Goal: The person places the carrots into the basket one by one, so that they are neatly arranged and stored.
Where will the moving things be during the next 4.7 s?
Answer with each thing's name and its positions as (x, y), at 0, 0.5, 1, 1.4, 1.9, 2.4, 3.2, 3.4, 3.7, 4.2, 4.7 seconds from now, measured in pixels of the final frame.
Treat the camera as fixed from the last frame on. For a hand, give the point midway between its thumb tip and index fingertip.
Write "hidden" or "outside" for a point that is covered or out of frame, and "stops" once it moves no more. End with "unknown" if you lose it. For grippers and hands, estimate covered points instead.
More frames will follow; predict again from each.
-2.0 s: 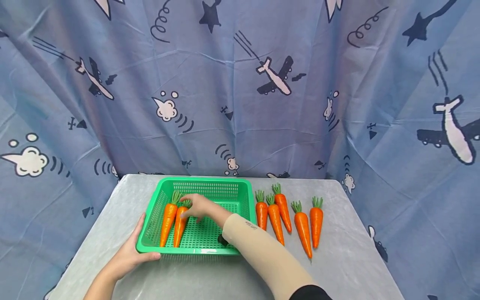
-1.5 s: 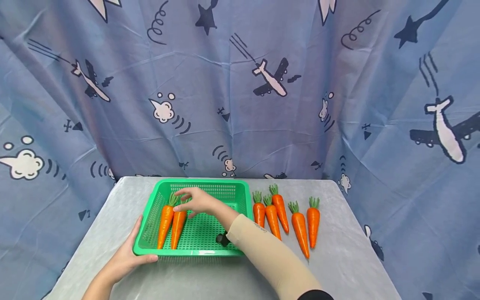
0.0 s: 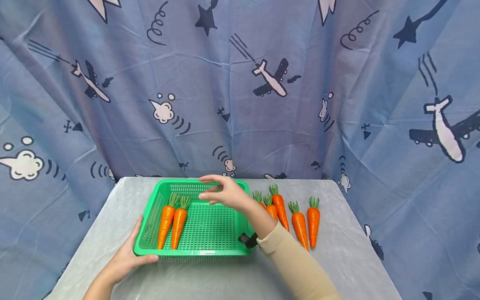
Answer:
orange carrot with green top: (313, 223) (313, 223) (313, 223) (313, 223) (313, 223) (313, 223) (313, 223) (313, 224) (312, 224) (314, 220) (310, 211)
right hand: (208, 188) (230, 186) (252, 186) (271, 184) (288, 189) (308, 193) (320, 211) (320, 213) (321, 213) (324, 210) (319, 200)

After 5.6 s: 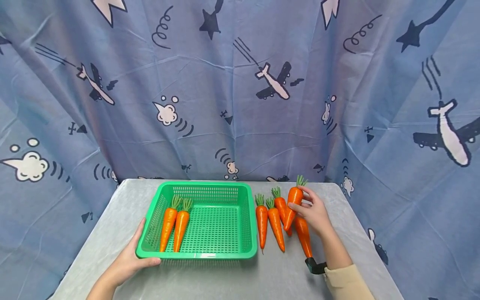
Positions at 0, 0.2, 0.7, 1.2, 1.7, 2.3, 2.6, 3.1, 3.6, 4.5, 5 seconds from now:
orange carrot with green top: (293, 205) (287, 204) (275, 202) (268, 199) (256, 196) (245, 194) (238, 190) (226, 191) (216, 195) (202, 205) (196, 213)
right hand: (301, 194) (295, 192) (283, 191) (275, 188) (263, 185) (250, 182) (244, 179) (233, 180) (222, 185) (207, 193) (200, 201)

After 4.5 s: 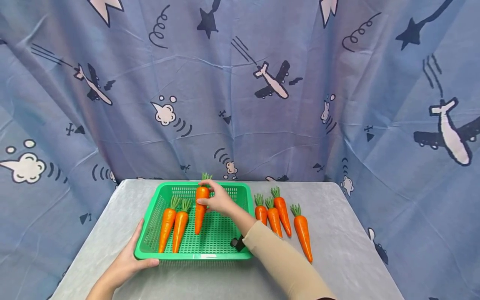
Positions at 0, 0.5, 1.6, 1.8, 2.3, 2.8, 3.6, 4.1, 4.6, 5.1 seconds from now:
orange carrot with green top: (201, 206) (195, 213) (192, 227) stops
right hand: (206, 193) (199, 201) (198, 217) (198, 217) (200, 210) (211, 196) (246, 190) (264, 194) (279, 198) (293, 203)

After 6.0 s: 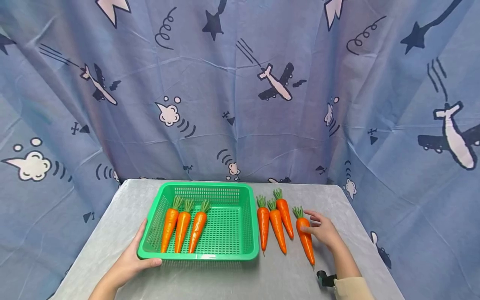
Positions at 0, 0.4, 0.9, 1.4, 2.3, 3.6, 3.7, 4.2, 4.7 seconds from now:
orange carrot with green top: (305, 236) (304, 235) (305, 229) (296, 213) (267, 206) (220, 212) (218, 213) (210, 219) (209, 225)
right hand: (309, 219) (307, 222) (310, 215) (304, 199) (277, 193) (230, 199) (227, 200) (219, 207) (217, 215)

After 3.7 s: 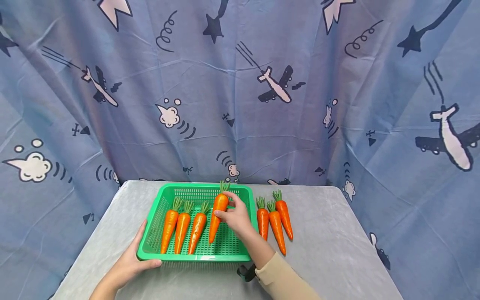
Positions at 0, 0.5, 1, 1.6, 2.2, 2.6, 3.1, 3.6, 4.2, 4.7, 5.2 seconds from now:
orange carrot with green top: (218, 213) (211, 220) (210, 226) stops
right hand: (227, 202) (219, 208) (217, 216) (215, 221) stops

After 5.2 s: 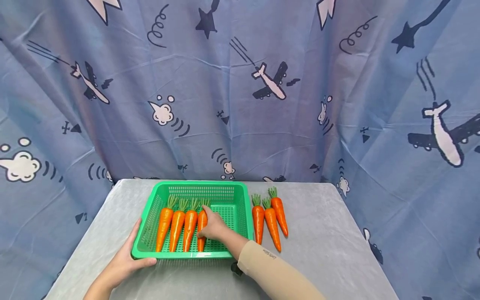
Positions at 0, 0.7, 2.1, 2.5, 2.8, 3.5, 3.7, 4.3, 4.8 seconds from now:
orange carrot with green top: (279, 212) (279, 212) (279, 212) (279, 212) (279, 212) (279, 212) (276, 213) (281, 213) (284, 202)
right hand: (208, 219) (209, 217) (231, 197) (252, 193) (265, 191) (285, 199) (285, 201) (290, 203) (297, 193)

